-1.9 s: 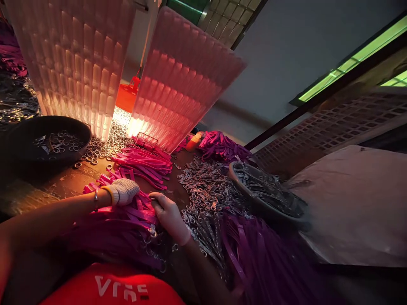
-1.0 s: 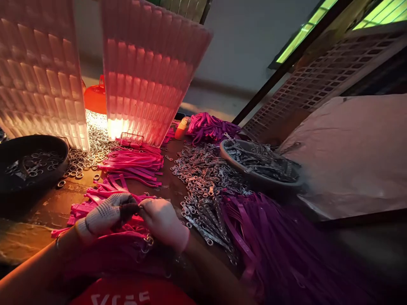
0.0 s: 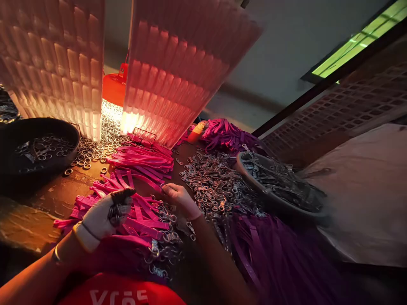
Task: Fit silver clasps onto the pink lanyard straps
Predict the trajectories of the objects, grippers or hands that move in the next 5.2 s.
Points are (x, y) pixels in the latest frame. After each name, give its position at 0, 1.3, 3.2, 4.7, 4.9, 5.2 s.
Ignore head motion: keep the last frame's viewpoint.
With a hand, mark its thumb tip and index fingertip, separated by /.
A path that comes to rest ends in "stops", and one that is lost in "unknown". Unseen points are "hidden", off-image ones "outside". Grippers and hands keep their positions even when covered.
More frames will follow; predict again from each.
bunch of silver clasps: (117, 212) (117, 199) (118, 193) (122, 221) (120, 222) (115, 222)
pink lanyard strap: (146, 180) (121, 247) hidden hidden hidden hidden
left hand: (127, 197)/(134, 193) (134, 190)/(134, 188) (130, 191)/(136, 186) (135, 204)/(136, 205) unknown
right hand: (163, 186)/(161, 194) (143, 241)/(133, 232) (185, 213)/(187, 215) (140, 201)/(141, 192) (142, 198)/(144, 193) (137, 201)/(139, 194)

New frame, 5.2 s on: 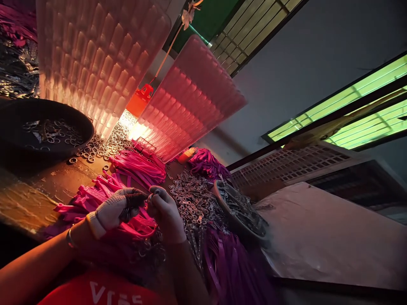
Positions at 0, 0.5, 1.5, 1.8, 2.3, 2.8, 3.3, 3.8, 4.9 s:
bunch of silver clasps: (129, 210) (98, 204) (91, 203) (105, 208) (123, 189) (130, 212) (130, 202) (132, 185) hidden
pink lanyard strap: (141, 236) (131, 231) (123, 225) (131, 231) (135, 232) (141, 232) (135, 225) hidden hidden
pink lanyard strap: hidden hidden hidden hidden hidden hidden hidden (137, 176) (122, 194)
silver clasp: (149, 196) (120, 140) (106, 184) (124, 193) (156, 205) (150, 198) (144, 195) hidden hidden
left hand: (145, 198)/(144, 198) (108, 191)/(119, 185) (102, 192)/(108, 189) (120, 195)/(122, 193) (129, 195)/(133, 188) (145, 201)/(144, 200) (143, 189)/(141, 192) (142, 178)/(145, 177) unknown
right hand: (152, 195)/(151, 191) (123, 142)/(122, 137) (108, 185)/(102, 181) (127, 191)/(122, 185) (157, 203)/(153, 196) (151, 199)/(147, 190) (144, 197)/(143, 196) (152, 181)/(151, 182) (147, 202)/(141, 197)

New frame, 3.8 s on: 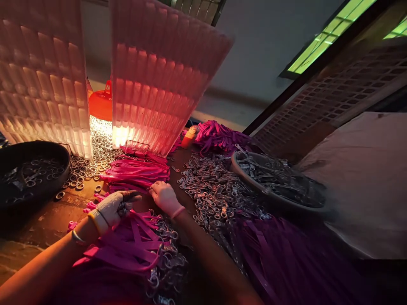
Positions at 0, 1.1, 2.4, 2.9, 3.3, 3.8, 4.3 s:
bunch of silver clasps: (123, 208) hidden (119, 260) (116, 261) (122, 249) (127, 238) (115, 262)
pink lanyard strap: (135, 188) (105, 229) (130, 211) (131, 211) (133, 215) hidden hidden
silver clasp: hidden hidden hidden hidden hidden (193, 205) (121, 250)
right hand: (149, 191)/(150, 191) (125, 239)/(117, 235) (130, 256)/(133, 242) (129, 259)/(140, 248) (184, 229)/(188, 224) (195, 206)/(191, 201) (130, 251)/(121, 246)

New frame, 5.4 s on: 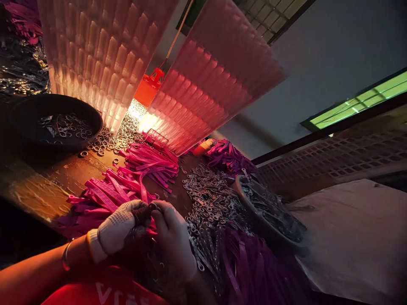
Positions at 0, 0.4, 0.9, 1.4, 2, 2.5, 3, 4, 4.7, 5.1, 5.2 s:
bunch of silver clasps: (139, 222) (147, 218) (150, 195) (154, 203) (153, 201) (143, 193) (133, 186) (154, 216) (165, 174) (169, 170) (170, 169)
pink lanyard strap: (142, 188) (146, 186) (140, 226) (148, 223) (150, 218) (146, 217) (144, 214) hidden hidden hidden hidden
silver clasp: (152, 206) (166, 201) (182, 194) (165, 204) hidden hidden hidden hidden hidden hidden hidden
left hand: (152, 212)/(150, 215) (145, 220)/(150, 220) (156, 204)/(165, 203) (167, 202)/(157, 211) (160, 209)/(159, 209) unknown
right hand: (157, 210)/(151, 206) (157, 215)/(156, 217) (181, 197)/(173, 193) (170, 208)/(164, 200) (169, 205)/(171, 197) (160, 210)/(161, 208) (189, 187)/(186, 187) (166, 208)/(159, 203) (178, 190)/(170, 192) (181, 193)/(175, 190) (185, 192)/(180, 187)

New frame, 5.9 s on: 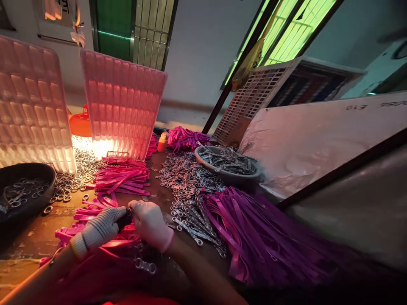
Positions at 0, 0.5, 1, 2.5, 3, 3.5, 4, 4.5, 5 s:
bunch of silver clasps: (123, 220) (120, 224) (97, 211) hidden (109, 219) (102, 235) (100, 228) (102, 231) (110, 230)
pink lanyard strap: (118, 244) (117, 248) (106, 249) hidden hidden hidden hidden hidden hidden
pink lanyard strap: hidden hidden hidden (127, 238) (110, 262) (110, 265) (107, 262) (108, 262) (116, 256)
silver clasp: hidden hidden hidden (125, 206) (121, 208) (115, 211) (119, 206) (115, 212) (121, 219)
left hand: (126, 222)/(129, 224) (126, 224)/(126, 231) (109, 200)/(114, 196) unknown
right hand: (134, 212)/(131, 209) (129, 224)/(132, 219) (154, 190)/(153, 192) (129, 206)/(125, 200) (123, 208)/(121, 203) (118, 210)/(117, 204) (122, 204)/(121, 200) (118, 211)/(117, 209) (122, 220)/(119, 218)

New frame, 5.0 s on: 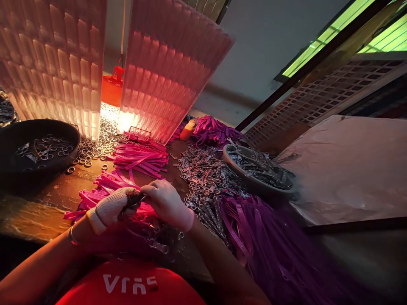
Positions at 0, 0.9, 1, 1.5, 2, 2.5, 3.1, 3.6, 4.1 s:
bunch of silver clasps: (131, 204) (121, 182) (121, 182) (122, 177) (130, 184) (142, 191) (145, 198) (123, 179) hidden
pink lanyard strap: hidden (134, 163) (131, 163) (134, 195) (126, 225) (131, 223) (133, 222) (125, 219) hidden
left hand: (144, 193)/(136, 203) (129, 173)/(128, 171) (127, 175)/(128, 170) (133, 168)/(137, 168) (142, 180)/(140, 184) (150, 193)/(145, 200) (148, 201)/(151, 206) (123, 182)/(137, 174) (113, 256)/(120, 243)
right hand: (143, 198)/(140, 195) (141, 161)/(141, 163) (141, 159)/(141, 162) (133, 218)/(132, 221) (152, 184)/(147, 177) (155, 189)/(152, 187) (151, 198)/(152, 194) (170, 202)/(173, 202) (190, 180)/(192, 185)

